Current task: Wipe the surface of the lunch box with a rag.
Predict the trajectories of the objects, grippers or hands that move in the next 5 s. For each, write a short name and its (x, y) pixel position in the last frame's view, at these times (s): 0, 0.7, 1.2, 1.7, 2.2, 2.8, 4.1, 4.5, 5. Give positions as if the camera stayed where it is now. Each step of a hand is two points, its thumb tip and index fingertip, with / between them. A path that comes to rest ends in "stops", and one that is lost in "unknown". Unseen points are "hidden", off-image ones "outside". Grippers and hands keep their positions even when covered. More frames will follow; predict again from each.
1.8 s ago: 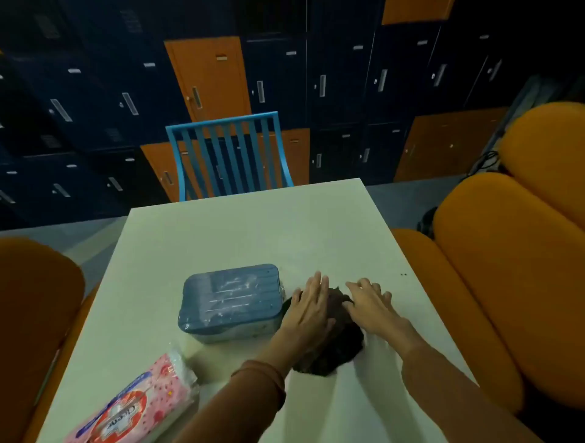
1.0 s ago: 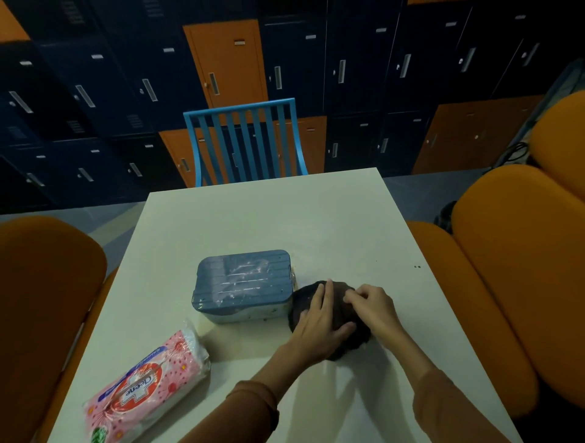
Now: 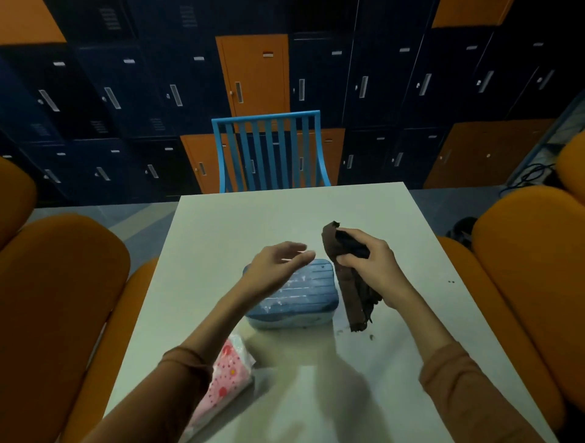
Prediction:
blue lunch box: (292, 293) (290, 287) (295, 285) (296, 284) (296, 284) (295, 279) (289, 283) (295, 276) (295, 279)
dark rag: (353, 277) (318, 289) (305, 281) (296, 285) (267, 291) (259, 282) (305, 265) (250, 286) (279, 271)
left hand: (317, 255)/(309, 246) (266, 317)/(261, 262) (274, 318)/(261, 264) (273, 318)/(260, 265) (272, 317)/(258, 265) (273, 314)/(254, 265) (277, 317)/(252, 266) stops
right hand: (338, 255)/(336, 226) (332, 310)/(309, 283) (312, 304)/(294, 275) (304, 312)/(288, 285) (256, 330)/(255, 300) (267, 288)/(252, 269) (324, 270)/(300, 255) (260, 294)/(246, 281) (286, 281)/(278, 266)

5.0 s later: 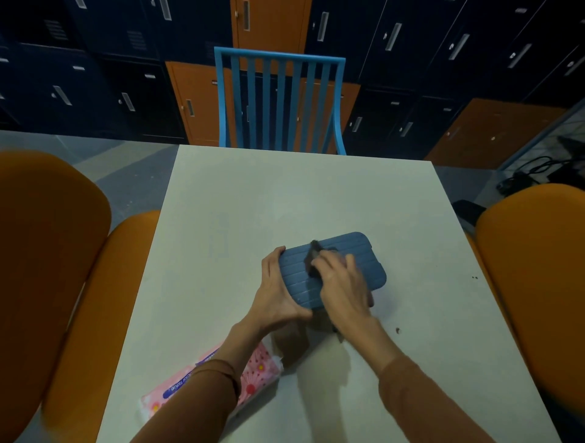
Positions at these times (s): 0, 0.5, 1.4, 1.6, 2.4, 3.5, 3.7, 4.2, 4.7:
blue lunch box: (332, 269) (335, 270) (340, 266) (341, 269) (344, 267) (345, 267) (343, 265) (345, 268) (344, 255)
dark rag: (319, 261) (334, 258) (328, 302) (364, 275) (321, 275) (373, 245) (327, 283) (407, 335) (365, 289)
left hand: (319, 311)/(287, 250) (324, 311)/(291, 248) (324, 310)/(293, 249) (329, 314)/(299, 249) (333, 316)/(297, 250) (340, 314)/(303, 252) (331, 317)/(293, 251) (383, 283)/(372, 228) (371, 241)/(351, 203)
right hand: (326, 273)/(316, 254) (344, 261)/(334, 246) (340, 313)/(313, 292) (382, 285)/(358, 260) (319, 290)/(318, 264) (368, 258)/(370, 237) (331, 297)/(316, 274) (409, 305)/(404, 283) (376, 284)/(384, 251)

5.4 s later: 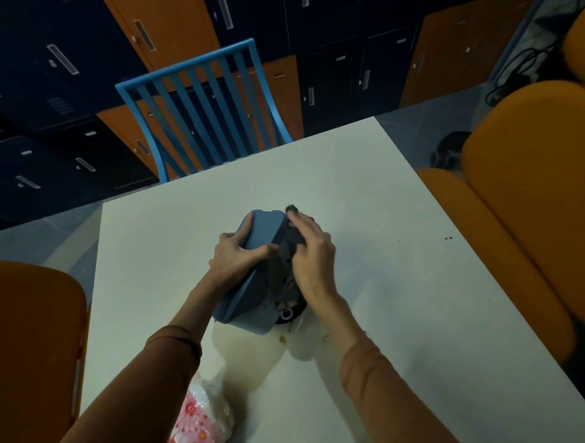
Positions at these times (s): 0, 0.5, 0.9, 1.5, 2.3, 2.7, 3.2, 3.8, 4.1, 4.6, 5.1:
blue lunch box: (260, 271) (253, 274) (254, 270) (253, 270) stops
dark rag: (290, 260) (287, 253) (299, 280) (296, 286) (285, 245) (288, 291) (268, 300) (266, 304) (258, 263) (255, 272) (275, 255)
left hand: (276, 243)/(250, 208) (269, 244)/(246, 212) (258, 239)/(238, 213) (258, 237)/(236, 214) (259, 235)/(237, 214) (251, 232)/(232, 216) (249, 231)/(232, 216) (245, 229)/(229, 218) stops
right hand: (309, 247)/(295, 212) (302, 236)/(286, 204) (301, 277)/(305, 235) (302, 288)/(293, 246) (281, 239)/(287, 202) (284, 293)/(286, 257) (266, 314)/(263, 270) (272, 323)/(259, 283) (255, 266)/(252, 231) (264, 277)/(247, 244) (285, 260)/(268, 227)

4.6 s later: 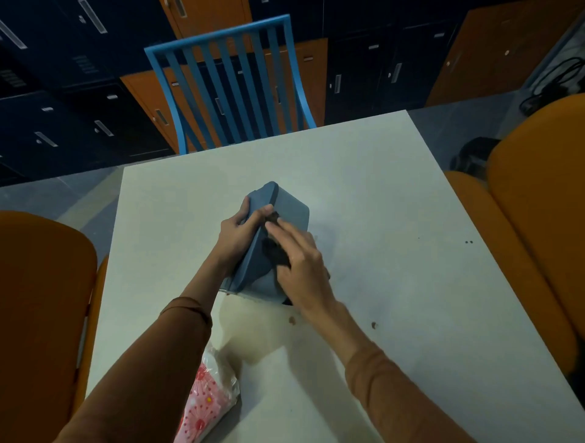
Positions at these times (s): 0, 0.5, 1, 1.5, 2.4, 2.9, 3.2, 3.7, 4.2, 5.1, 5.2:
dark rag: (276, 250) (296, 236) (281, 259) (285, 250) (311, 251) (299, 305) (301, 229) (291, 262) (301, 292) (277, 281) (290, 313)
left hand: (271, 206)/(251, 196) (273, 204)/(253, 195) (269, 219)/(263, 208) (262, 213)/(248, 203) (265, 215)/(251, 201) (264, 216)/(251, 204) (272, 214)/(255, 201) (273, 214)/(264, 209) (274, 209)/(255, 201) (268, 215)/(252, 207) (269, 219)/(250, 206)
right hand: (283, 256)/(272, 222) (306, 243)/(292, 208) (283, 259)/(270, 227) (295, 261)/(272, 227) (307, 238)/(309, 211) (303, 310)/(296, 268) (307, 228)/(300, 198) (293, 262)/(287, 230) (307, 299)/(300, 259) (290, 302)/(270, 262) (304, 328)/(281, 286)

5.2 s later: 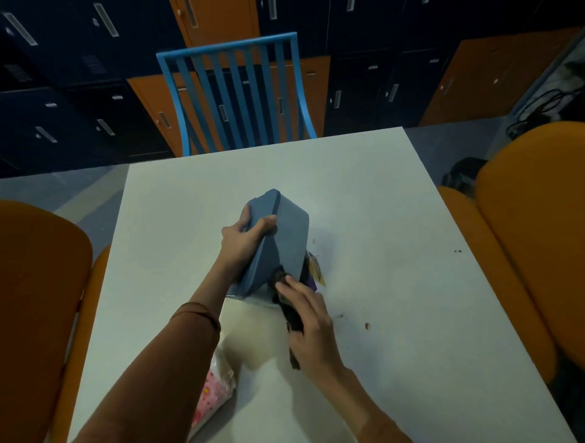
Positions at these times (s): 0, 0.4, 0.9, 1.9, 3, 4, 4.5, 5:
blue lunch box: (270, 248) (274, 249) (274, 240) (268, 221) (284, 226) (281, 228) stops
dark rag: (289, 309) (295, 210) (314, 266) (265, 235) (308, 250) (309, 249) (309, 251) (283, 238)
left hand: (273, 218)/(254, 206) (281, 216)/(256, 203) (279, 221)/(266, 184) (283, 247)/(242, 204) (300, 265)/(261, 211) (299, 267)/(258, 213) (297, 267)/(256, 214) (294, 267)/(250, 214)
right hand: (301, 324)/(282, 282) (305, 216)/(292, 190) (318, 230)/(314, 216) (286, 264)/(248, 237) (317, 239)/(280, 206) (301, 210)/(274, 182) (298, 212)/(274, 183) (287, 229)/(261, 199)

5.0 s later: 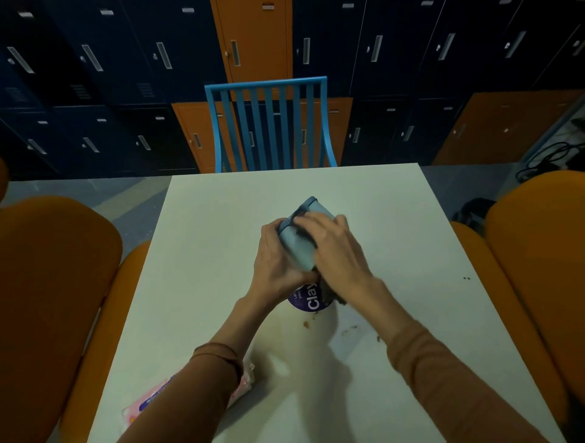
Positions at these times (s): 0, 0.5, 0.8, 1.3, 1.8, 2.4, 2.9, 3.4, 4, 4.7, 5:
blue lunch box: (310, 237) (309, 235) (308, 235) (302, 237) (298, 241) (287, 245) (293, 249) (293, 261) (295, 262) (294, 261) (285, 265)
dark rag: (315, 245) (321, 263) (315, 244) (313, 239) (320, 229) (311, 239) (321, 279) (311, 288) (301, 276) (283, 300) (322, 268)
left hand: (321, 272)/(287, 223) (318, 271)/(285, 222) (321, 268)/(287, 221) (315, 272)/(281, 226) (312, 279)/(276, 231) (301, 285)/(260, 233) (304, 279)/(280, 224) (287, 299)/(256, 250) (288, 302)/(257, 254) (288, 302)/(256, 256) (287, 303)/(253, 257)
right hand: (319, 237)/(300, 210) (326, 254)/(302, 225) (319, 249)/(300, 218) (316, 252)/(299, 221) (318, 240)/(307, 210) (323, 246)/(299, 218) (322, 266)/(299, 238) (316, 283)/(291, 253) (310, 268)/(286, 239) (289, 302)/(264, 272) (319, 242)/(298, 226)

